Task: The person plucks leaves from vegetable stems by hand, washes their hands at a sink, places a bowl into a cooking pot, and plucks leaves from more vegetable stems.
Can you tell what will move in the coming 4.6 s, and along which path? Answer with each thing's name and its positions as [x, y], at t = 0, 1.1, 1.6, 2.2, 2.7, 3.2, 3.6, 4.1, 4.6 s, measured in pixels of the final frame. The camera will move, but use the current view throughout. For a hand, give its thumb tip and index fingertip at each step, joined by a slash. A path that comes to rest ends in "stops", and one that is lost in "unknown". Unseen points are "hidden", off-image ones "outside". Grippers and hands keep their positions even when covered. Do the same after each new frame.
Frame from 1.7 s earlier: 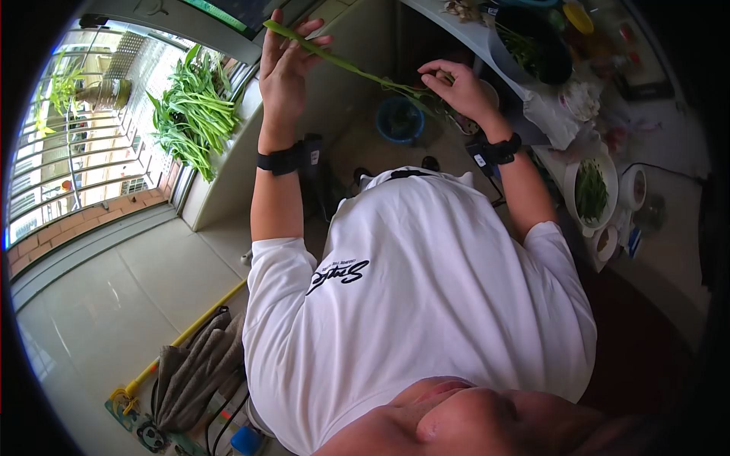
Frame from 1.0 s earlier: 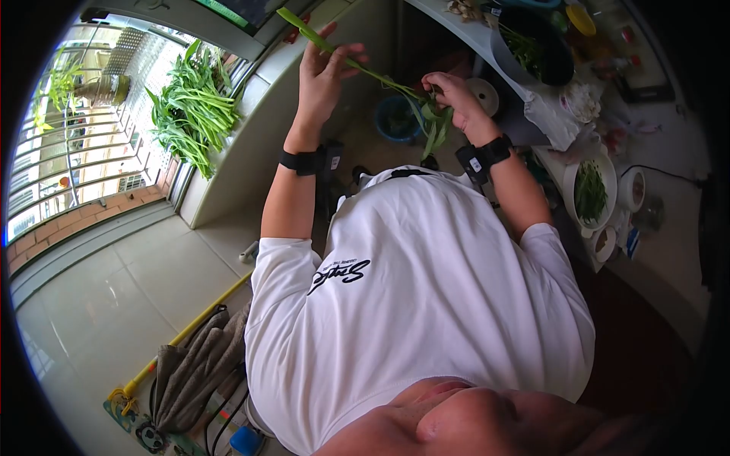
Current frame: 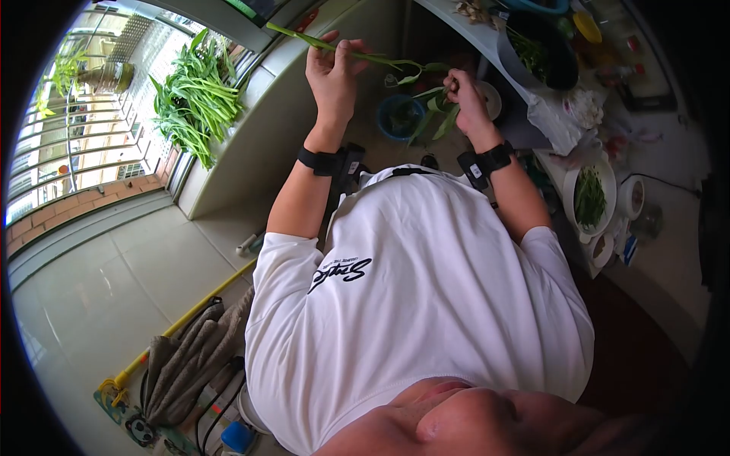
long thick green vegetable stem: [348, 54] [407, 45] [485, 26] [521, 49] hidden hidden hidden hidden hidden
handful of green leaves: [438, 114] [486, 112] [593, 202] hidden hidden hidden hidden hidden hidden
left hand: [346, 42]/[339, 34] [407, 35]/[402, 22] [500, 14]/outside [551, 39]/[544, 19] [296, 60]/[289, 53] [207, 92]/[219, 80] [201, 89]/[211, 83] [198, 96]/[200, 93] [79, 134]/[79, 136]
right hand: [453, 71]/[451, 77] [509, 93]/[502, 97] [604, 199]/[607, 197] [611, 184]/[610, 180] [508, 133]/[507, 131] [425, 117]/[425, 113] [445, 140]/[445, 137] [436, 136]/[439, 134] [440, 122]/[441, 119]

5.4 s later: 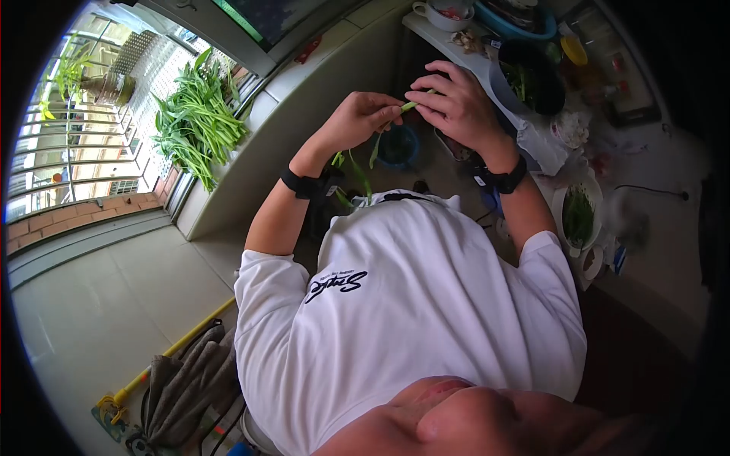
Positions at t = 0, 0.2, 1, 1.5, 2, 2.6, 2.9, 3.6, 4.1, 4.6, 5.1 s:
thin green vegetable stem: [382, 117] [397, 123] [382, 134] [389, 108] [396, 111] [397, 110] [395, 107] [393, 97] [385, 92] stops
left hand: [397, 109]/[403, 108] [418, 114]/[421, 114] [424, 108]/[423, 105] [381, 83]/[384, 81] [392, 84]/[387, 82] [397, 94]/[397, 91] [393, 93]/[390, 92] [386, 83]/[383, 80] [357, 71]/[356, 63] [353, 73]/[351, 66] [365, 75]/[362, 67]
right hand: [426, 102]/[416, 89] [440, 115]/[436, 106] [430, 105]/[431, 101] [419, 108]/[423, 99] [398, 108]/[404, 98] [407, 103]/[406, 99] [422, 91]/[420, 93] [409, 113]/[408, 115] [423, 110]/[422, 105] [431, 106]/[428, 110] [419, 120]/[422, 120]

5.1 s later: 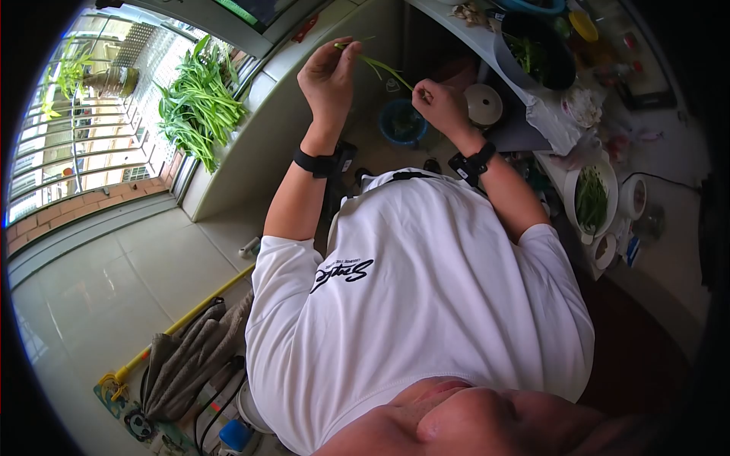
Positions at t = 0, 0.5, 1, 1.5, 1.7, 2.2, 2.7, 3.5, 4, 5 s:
thin green vegetable stem: [379, 64] [378, 68] [384, 62] [445, 45] [478, 33] [533, 56] [542, 59] hidden hidden hidden
handful of green leaves: [433, 108] [447, 119] [447, 101] [575, 194] [605, 208] hidden hidden hidden hidden hidden
left hand: [352, 47]/[349, 40] [338, 46]/[338, 40] [352, 37]/[353, 30] [447, 4]/outside outside [571, 34]/[566, 26] [545, 8]/outside [195, 112]/[200, 104] [192, 94]/[190, 91] [140, 90]/[134, 83]
right hand: [417, 93]/[420, 92] [448, 83]/[445, 86] [433, 96]/[431, 92] [586, 168]/[580, 169] [617, 204]/[617, 206] [615, 199]/[619, 189] [606, 203]/[608, 199] [496, 141]/[497, 137] [443, 140]/[446, 136] [352, 81]/[349, 74]

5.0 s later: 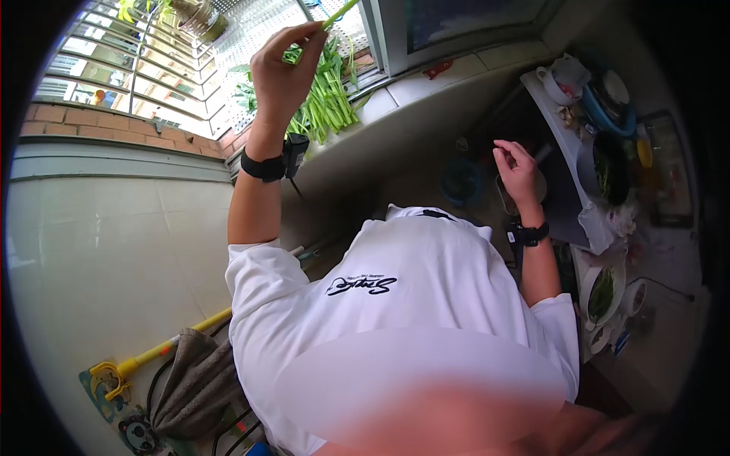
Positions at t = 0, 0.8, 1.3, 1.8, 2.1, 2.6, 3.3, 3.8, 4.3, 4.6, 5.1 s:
forked green vegetable stem: [325, 25] [529, 167] [509, 185] [510, 173] [506, 165] [515, 162] [514, 143] [513, 137] [537, 140] [597, 140] [606, 170]
handful of green leaves: hidden hidden hidden hidden hidden [523, 201] [517, 197] [528, 198] [535, 205] [594, 289] [604, 292]
left hand: [321, 36]/[317, 23] [535, 168]/[534, 163] [521, 141]/[526, 146] [511, 130]/[519, 136] [498, 116]/[506, 121] [496, 108]/[503, 111] [522, 147]/[522, 143] [521, 143]/[520, 138] [541, 150]/[539, 143] [597, 149]/[594, 140] [613, 166]/[612, 153]
right hand: [496, 150]/[496, 143] [545, 173]/[548, 172] [531, 159]/[528, 154] [522, 164]/[516, 163] [516, 171]/[513, 171] [527, 167]/[522, 170] [518, 179]/[515, 177] [525, 181]/[523, 178] [554, 186]/[549, 189] [613, 271]/[608, 272] [620, 284]/[621, 286]

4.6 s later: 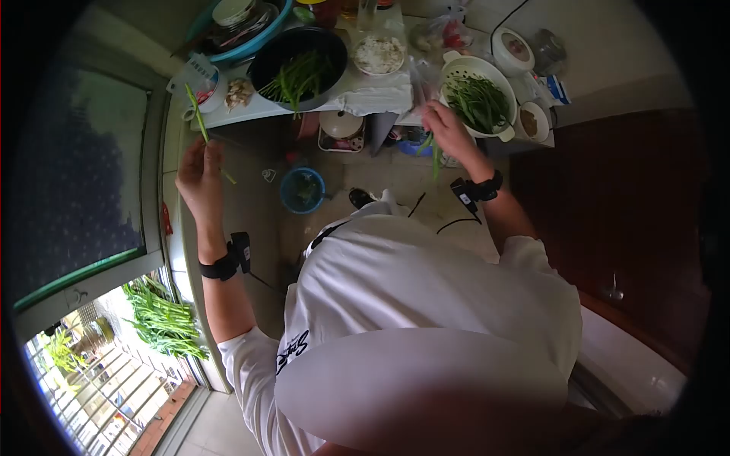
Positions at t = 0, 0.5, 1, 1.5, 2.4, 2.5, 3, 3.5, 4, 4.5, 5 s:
forked green vegetable stem: [206, 137] [285, 83] hidden hidden hidden hidden hidden hidden hidden hidden hidden
handful of green leaves: [433, 148] [476, 100] hidden hidden hidden hidden hidden hidden hidden hidden hidden
chrome faucet handle: hidden hidden hidden hidden hidden hidden hidden hidden outside outside [271, 423]
left hand: [212, 144]/[210, 136] [280, 73]/[270, 64] [226, 143]/[220, 138] [240, 318]/[239, 312] [386, 350]/[383, 345] [407, 355]/[404, 351] [503, 372]/[499, 368] [483, 408]/[480, 404] [432, 448]/[430, 445] outside/[368, 454] [301, 436]/[301, 431]
right hand: [423, 112]/[423, 118] [476, 75]/[483, 72] [434, 95]/[427, 103] [268, 242]/[268, 237] [271, 296]/[286, 317] [296, 321]/[312, 336] [461, 373]/[466, 368] [454, 412]/[455, 410] [405, 437]/[404, 433] [322, 438]/[317, 429] [268, 415]/[265, 405]

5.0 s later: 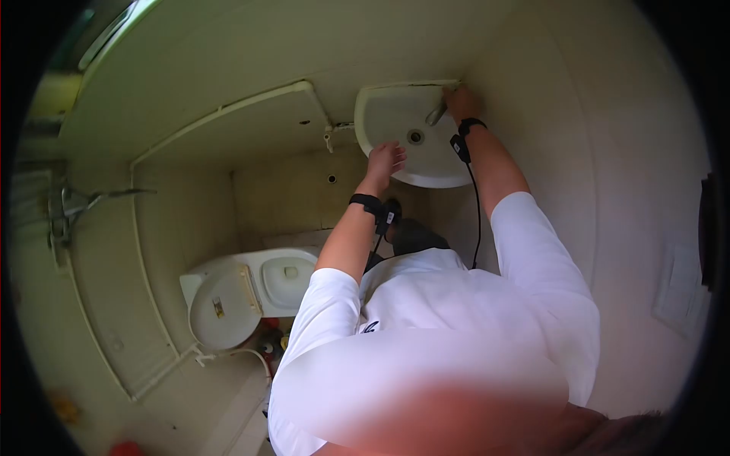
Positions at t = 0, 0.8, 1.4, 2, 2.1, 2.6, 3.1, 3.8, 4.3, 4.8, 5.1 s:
chrome faucet handle: [453, 92] [461, 98] [461, 98] [464, 88] [464, 88] [476, 94] [476, 94] [476, 94] hidden hidden hidden
left hand: [394, 142]/[398, 143] [433, 123]/[442, 133] [433, 132]/[438, 136] [380, 109]/[384, 105] [377, 111]/[383, 101] [460, 202]/[443, 192] [441, 344]/[453, 340] [490, 390]/[494, 385] [549, 352]/[550, 345] [584, 293]/[582, 287] [604, 287]/[600, 281]
right hand: [444, 89]/[459, 90] [426, 124]/[423, 125] [432, 143]/[435, 141] [458, 91]/[461, 89] [455, 88]/[463, 92] [476, 258]/[464, 265] [403, 372]/[403, 370] [472, 394]/[470, 392] [510, 385]/[506, 384] [543, 373]/[537, 374] [600, 354]/[599, 353]

